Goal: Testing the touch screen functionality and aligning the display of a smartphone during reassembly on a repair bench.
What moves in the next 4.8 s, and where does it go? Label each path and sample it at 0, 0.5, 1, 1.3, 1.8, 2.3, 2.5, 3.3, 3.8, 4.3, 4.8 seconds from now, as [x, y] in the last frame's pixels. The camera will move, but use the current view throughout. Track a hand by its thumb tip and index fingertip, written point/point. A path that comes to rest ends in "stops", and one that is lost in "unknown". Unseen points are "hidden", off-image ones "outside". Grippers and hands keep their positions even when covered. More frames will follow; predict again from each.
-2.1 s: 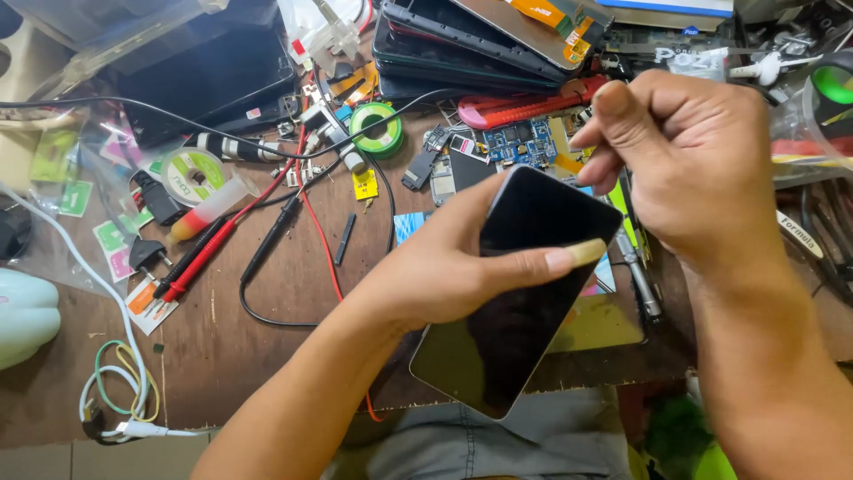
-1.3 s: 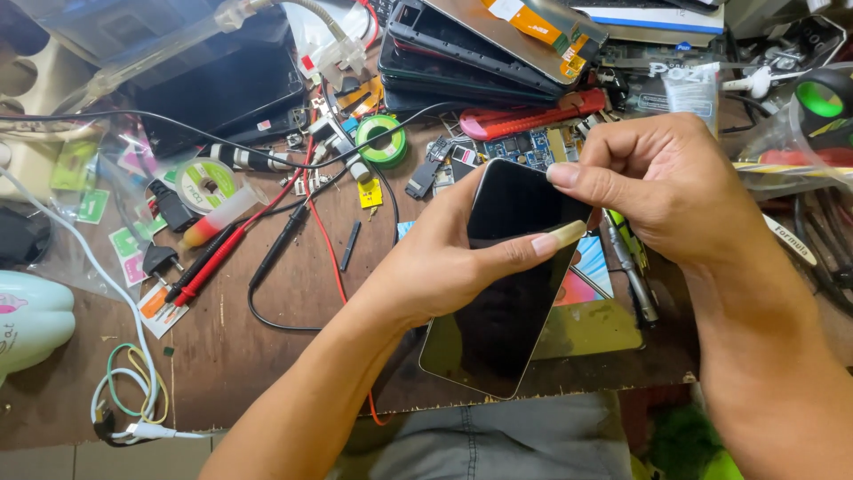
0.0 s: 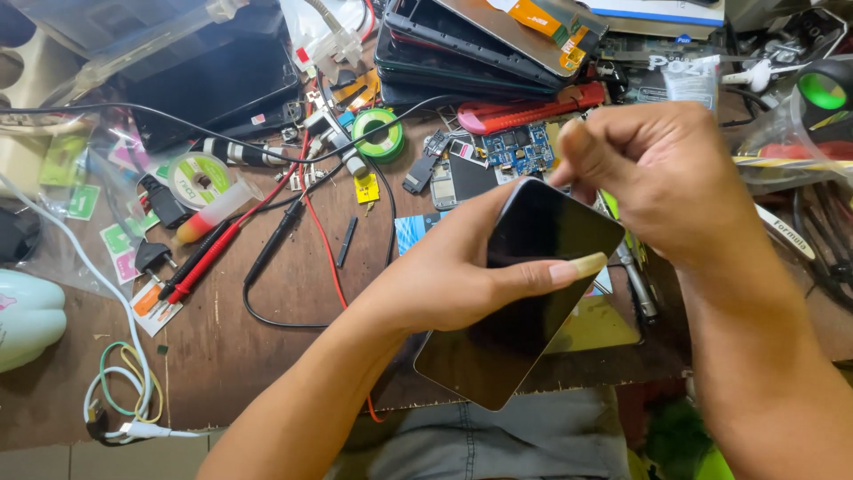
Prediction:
black smartphone: [517, 293] [506, 268] [517, 284] [510, 278] [518, 289] [520, 294] [516, 289] [519, 296] [517, 295] [516, 295] [509, 272]
left hand: [579, 269]/[572, 230] [551, 221]/[549, 183] [574, 255]/[576, 197] [562, 241]/[554, 203] [577, 268]/[563, 226] [582, 270]/[566, 225] [577, 261]/[570, 220] [581, 272]/[565, 228] [577, 273]/[568, 231] [578, 273]/[560, 231] [549, 231]/[552, 189]
right hand: [560, 130]/[556, 181] [582, 152]/[557, 147] [532, 166]/[629, 191] [562, 177]/[560, 184] [520, 172]/[627, 199] [524, 174]/[624, 202] [537, 169]/[595, 208] [520, 175]/[617, 207] [517, 176]/[616, 208] [521, 176]/[625, 204] [594, 120]/[595, 93]

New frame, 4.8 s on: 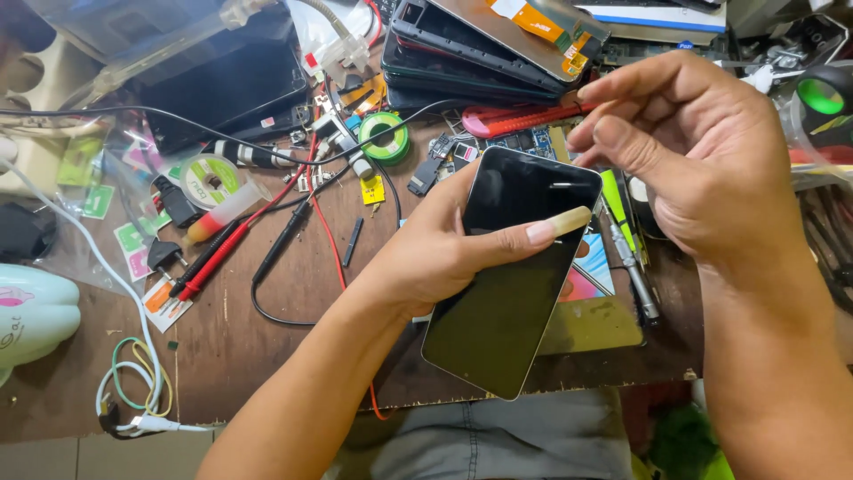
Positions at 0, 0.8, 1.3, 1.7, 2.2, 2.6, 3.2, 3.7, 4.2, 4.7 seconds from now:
black smartphone: [510, 272] [507, 266] [516, 272] [519, 278] [518, 282] [524, 295] [506, 264] [503, 258] [520, 294] [506, 279]
left hand: [550, 232]/[553, 191] [543, 212]/[557, 175] [564, 234]/[551, 191] [575, 247]/[561, 201] [577, 259]/[556, 220] [571, 255]/[574, 216] [544, 214]/[544, 171] [544, 209]/[539, 155] [581, 268]/[575, 220] [554, 237]/[562, 203]
right hand: [595, 124]/[596, 97] [583, 143]/[566, 141] [553, 167]/[596, 191] [526, 166]/[616, 191] [518, 168]/[613, 202] [593, 107]/[590, 118] [575, 153]/[565, 155] [568, 155]/[563, 161] [531, 181]/[638, 196] [592, 119]/[583, 143]

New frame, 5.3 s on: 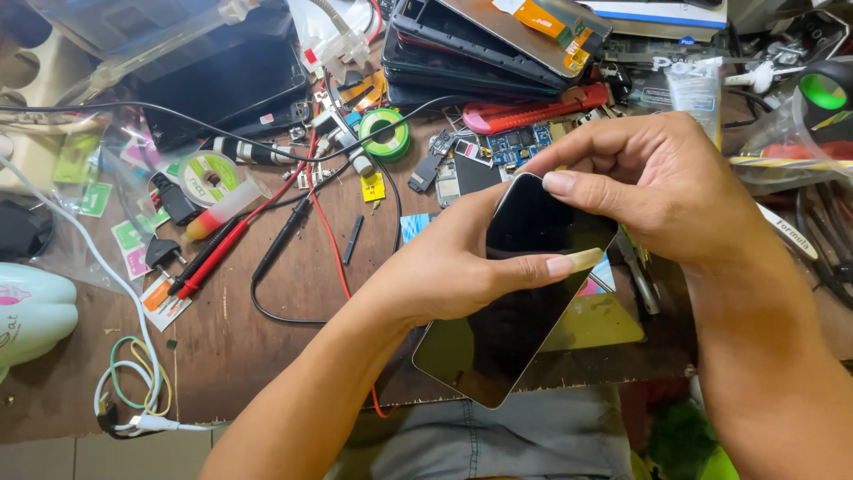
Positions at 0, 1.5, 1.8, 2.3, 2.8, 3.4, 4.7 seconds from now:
black smartphone: [514, 289] [445, 155] [426, 156] [459, 177] [435, 162] [445, 168] [450, 186]
left hand: [576, 260]/[562, 234] [452, 123]/[452, 77] [401, 116]/[443, 89] [463, 141]/[465, 100] [429, 127]/[465, 104] [441, 130]/[473, 113] [418, 115]/[421, 76]
right hand: [548, 182]/[530, 173] [534, 176]/[559, 147] [545, 174]/[526, 164] [520, 153]/[595, 205] [533, 170]/[554, 194] [524, 166]/[570, 207] [522, 197]/[512, 187]

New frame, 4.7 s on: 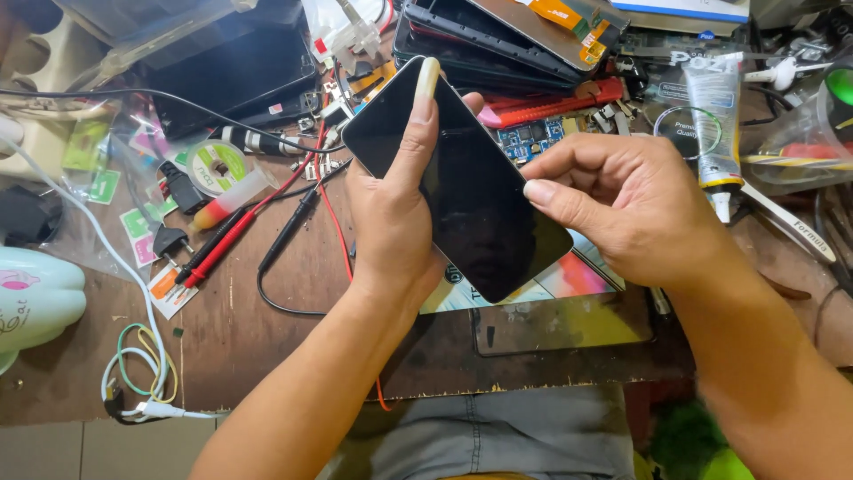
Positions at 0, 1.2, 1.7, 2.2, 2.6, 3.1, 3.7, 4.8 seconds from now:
black smartphone: [458, 180] [450, 180] [446, 176] [502, 216] [460, 186] [519, 230] [437, 174] [451, 180]
left hand: [428, 106]/[431, 66] [411, 103]/[429, 91] [400, 96]/[423, 90] [500, 141]/[506, 115] [428, 112]/[443, 88] [519, 159]/[532, 126] [373, 96]/[414, 84] [391, 98]/[442, 100]
right hand: [531, 192]/[521, 182] [516, 184]/[520, 197] [518, 183]/[513, 185] [529, 136]/[596, 200] [518, 170]/[534, 191] [543, 128]/[618, 198] [526, 187]/[499, 165] [522, 183]/[520, 180]

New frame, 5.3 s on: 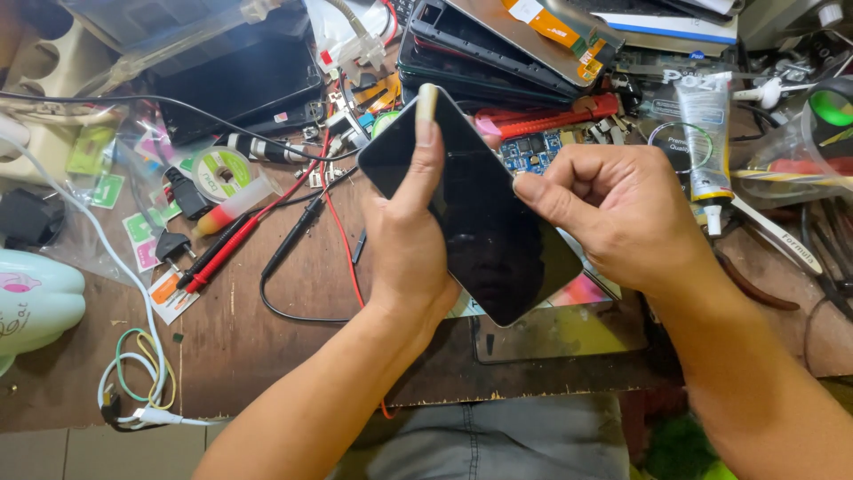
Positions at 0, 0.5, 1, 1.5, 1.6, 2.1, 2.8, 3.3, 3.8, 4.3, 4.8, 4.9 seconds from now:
black smartphone: [471, 204] [473, 201] [484, 212] [474, 206] [486, 215] [466, 196] [466, 198] [457, 194] [447, 187] [455, 193] [476, 206] [469, 199]
left hand: [432, 122]/[432, 88] [428, 119]/[430, 81] [451, 132]/[472, 131] [438, 123]/[448, 96] [458, 136]/[453, 96] [425, 109]/[450, 113] [425, 114]/[430, 78] [417, 109]/[446, 103] [398, 111]/[442, 108] [403, 113]/[448, 116] [439, 125]/[440, 94] [420, 119]/[448, 111]
right hand: [519, 180]/[553, 218] [522, 175]/[561, 218] [515, 166]/[600, 216] [517, 177]/[571, 223] [519, 167]/[599, 221] [526, 197]/[516, 187] [524, 201]/[524, 197] [527, 208]/[513, 189] [526, 210]/[508, 188] [522, 198]/[518, 197] [514, 172]/[590, 222] [516, 182]/[565, 219]

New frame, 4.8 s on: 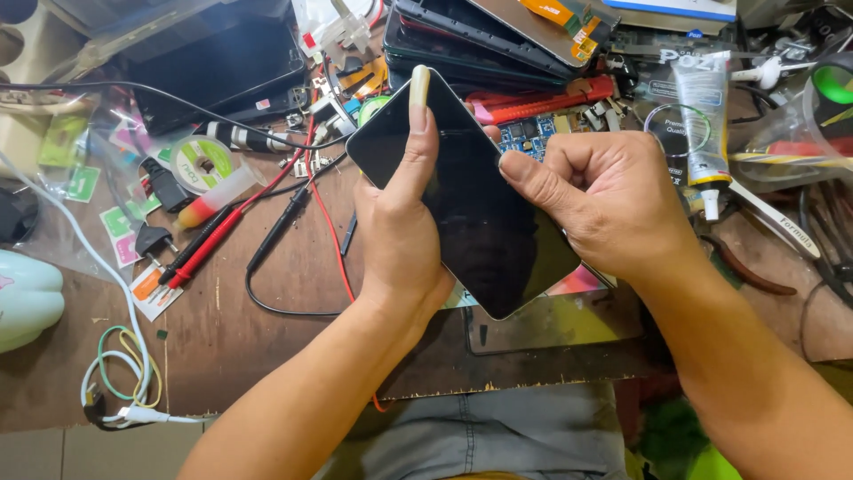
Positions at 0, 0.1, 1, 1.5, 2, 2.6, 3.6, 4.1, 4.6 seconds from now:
black smartphone: [465, 193] [458, 186] [504, 228] [466, 194] [501, 230] [495, 225] [514, 246] [503, 235] [504, 247]
left hand: [424, 108]/[426, 75] [403, 101]/[435, 93] [497, 135]/[506, 157] [432, 105]/[458, 101] [504, 143]/[518, 143] [472, 124]/[467, 78] [515, 148]/[533, 174] [493, 133]/[506, 135] [512, 148]/[534, 101]
right hand: [505, 157]/[584, 209] [507, 167]/[557, 206] [626, 55]/[588, 132] [515, 228]/[524, 123] [588, 87]/[582, 110] [528, 157]/[508, 133] [618, 73]/[571, 140] [551, 143]/[540, 102] [609, 87]/[564, 102]

